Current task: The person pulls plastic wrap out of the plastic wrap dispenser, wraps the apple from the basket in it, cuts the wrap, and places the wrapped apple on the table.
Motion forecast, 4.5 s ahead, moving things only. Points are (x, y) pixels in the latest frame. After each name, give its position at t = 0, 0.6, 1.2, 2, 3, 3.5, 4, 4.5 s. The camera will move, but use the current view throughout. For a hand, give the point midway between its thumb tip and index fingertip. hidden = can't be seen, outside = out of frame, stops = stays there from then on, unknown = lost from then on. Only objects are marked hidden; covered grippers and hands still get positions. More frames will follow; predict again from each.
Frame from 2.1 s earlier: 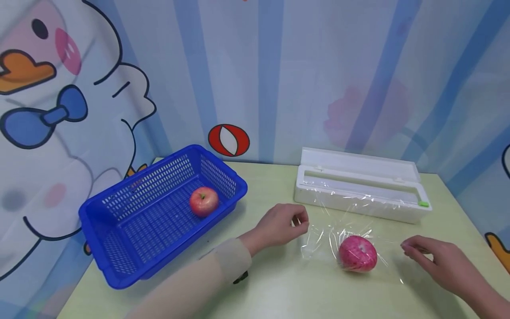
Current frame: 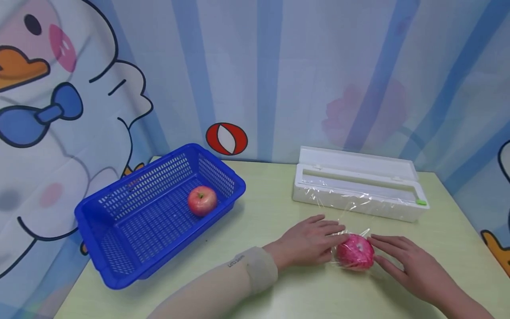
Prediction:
bright pink apple: (355, 252) (357, 252) (356, 251) (353, 248) (356, 242) (356, 239) (357, 237) (356, 233)
clear plastic wrap sheet: (354, 230) (355, 231) (357, 229) (357, 228) (357, 225) (356, 222) stops
left hand: (333, 237) (341, 243) (341, 246) (338, 238) (346, 236) (344, 233) (345, 230) (343, 222)
right hand: (361, 244) (359, 243) (352, 248) (350, 243) (349, 239) (351, 237) (352, 233) (353, 228)

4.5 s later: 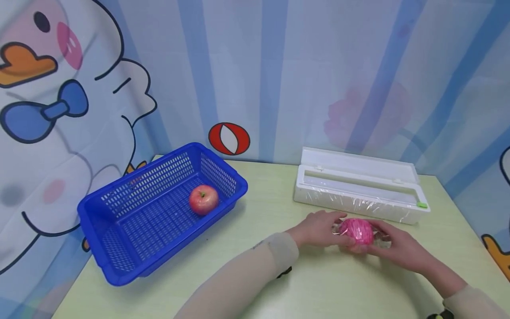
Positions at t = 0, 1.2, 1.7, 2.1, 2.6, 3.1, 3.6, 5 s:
bright pink apple: (356, 235) (357, 226) (358, 225) (360, 224) (358, 222) (359, 221) (364, 217) (364, 209)
clear plastic wrap sheet: (357, 221) (357, 216) (359, 215) (360, 214) (358, 212) (358, 212) (364, 210) (365, 204)
left hand: (344, 224) (349, 218) (351, 214) (353, 212) (353, 210) (349, 209) (352, 216) (353, 205)
right hand: (353, 229) (355, 217) (357, 221) (351, 218) (352, 219) (351, 218) (353, 213) (361, 207)

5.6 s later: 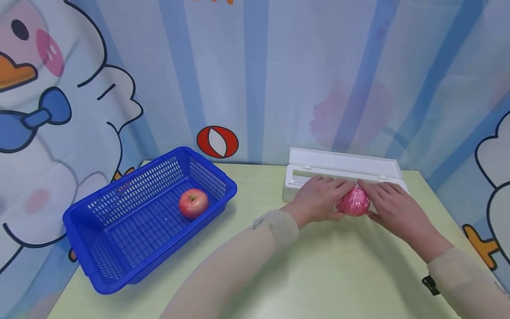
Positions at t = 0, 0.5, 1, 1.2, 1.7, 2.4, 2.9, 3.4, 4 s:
bright pink apple: (354, 201) (353, 197) (356, 194) (356, 193) (355, 187) (358, 155) (364, 139) (371, 127) (379, 114)
clear plastic wrap sheet: (355, 197) (354, 194) (357, 191) (357, 190) (355, 184) (358, 162) (361, 150) (367, 141) (373, 133)
left hand: (341, 198) (342, 194) (342, 189) (339, 186) (338, 182) (340, 159) (345, 145) (351, 133) (358, 122)
right hand: (354, 198) (348, 197) (349, 194) (350, 194) (351, 187) (351, 159) (357, 146) (364, 134) (373, 124)

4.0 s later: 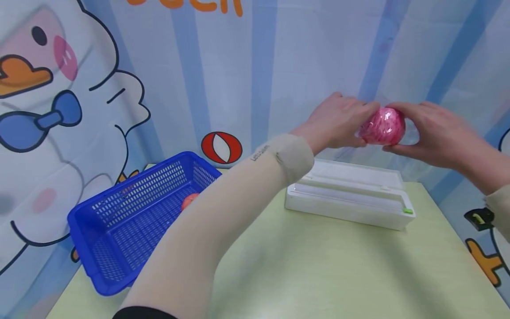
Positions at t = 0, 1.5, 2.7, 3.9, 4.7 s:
bright pink apple: (382, 126) (377, 243) (359, 272) (351, 264) (349, 252)
clear plastic wrap sheet: (376, 144) (365, 234) (346, 251) (352, 247) (351, 239)
left hand: (361, 133) (345, 225) (293, 267) (330, 254) (339, 241)
right hand: (376, 135) (367, 242) (355, 267) (345, 259) (345, 242)

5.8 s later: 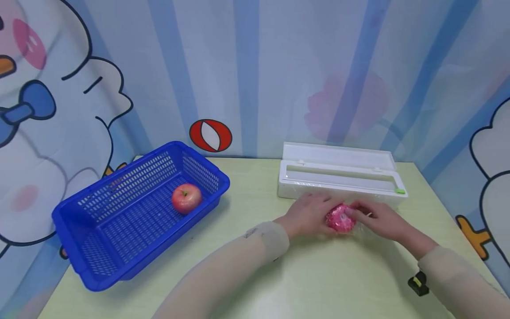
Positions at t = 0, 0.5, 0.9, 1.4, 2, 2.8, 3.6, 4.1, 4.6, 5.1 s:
bright pink apple: (340, 219) (340, 209) (340, 208) (342, 208) (343, 209) (344, 209) (336, 205) stops
clear plastic wrap sheet: (342, 214) (341, 207) (341, 206) (343, 206) (343, 206) (351, 208) (341, 210) stops
left hand: (335, 213) (337, 205) (337, 204) (336, 204) (335, 205) (338, 202) (377, 186) (388, 186) stops
right hand: (338, 208) (336, 206) (336, 207) (336, 206) (336, 206) (355, 204) (391, 186) (386, 185) stops

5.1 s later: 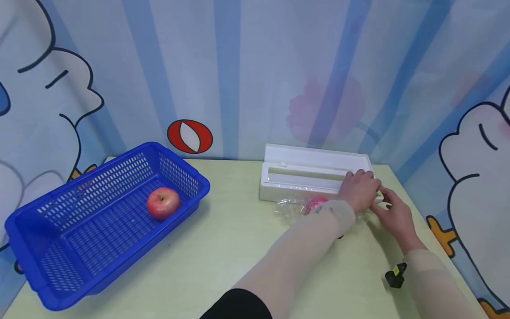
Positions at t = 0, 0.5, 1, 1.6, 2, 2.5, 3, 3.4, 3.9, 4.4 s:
clear plastic wrap sheet: (303, 207) (303, 207) (303, 207) (303, 207) (303, 207) (303, 207) (303, 207) (303, 207) (303, 207) (328, 212)
green slide cutter: hidden hidden hidden (344, 189) (318, 187) (287, 182) (274, 181) (271, 180) stops
left hand: (368, 190) (365, 187) (360, 185) (331, 183) (307, 183) (278, 180) (266, 179) (266, 176) (307, 187) (312, 188)

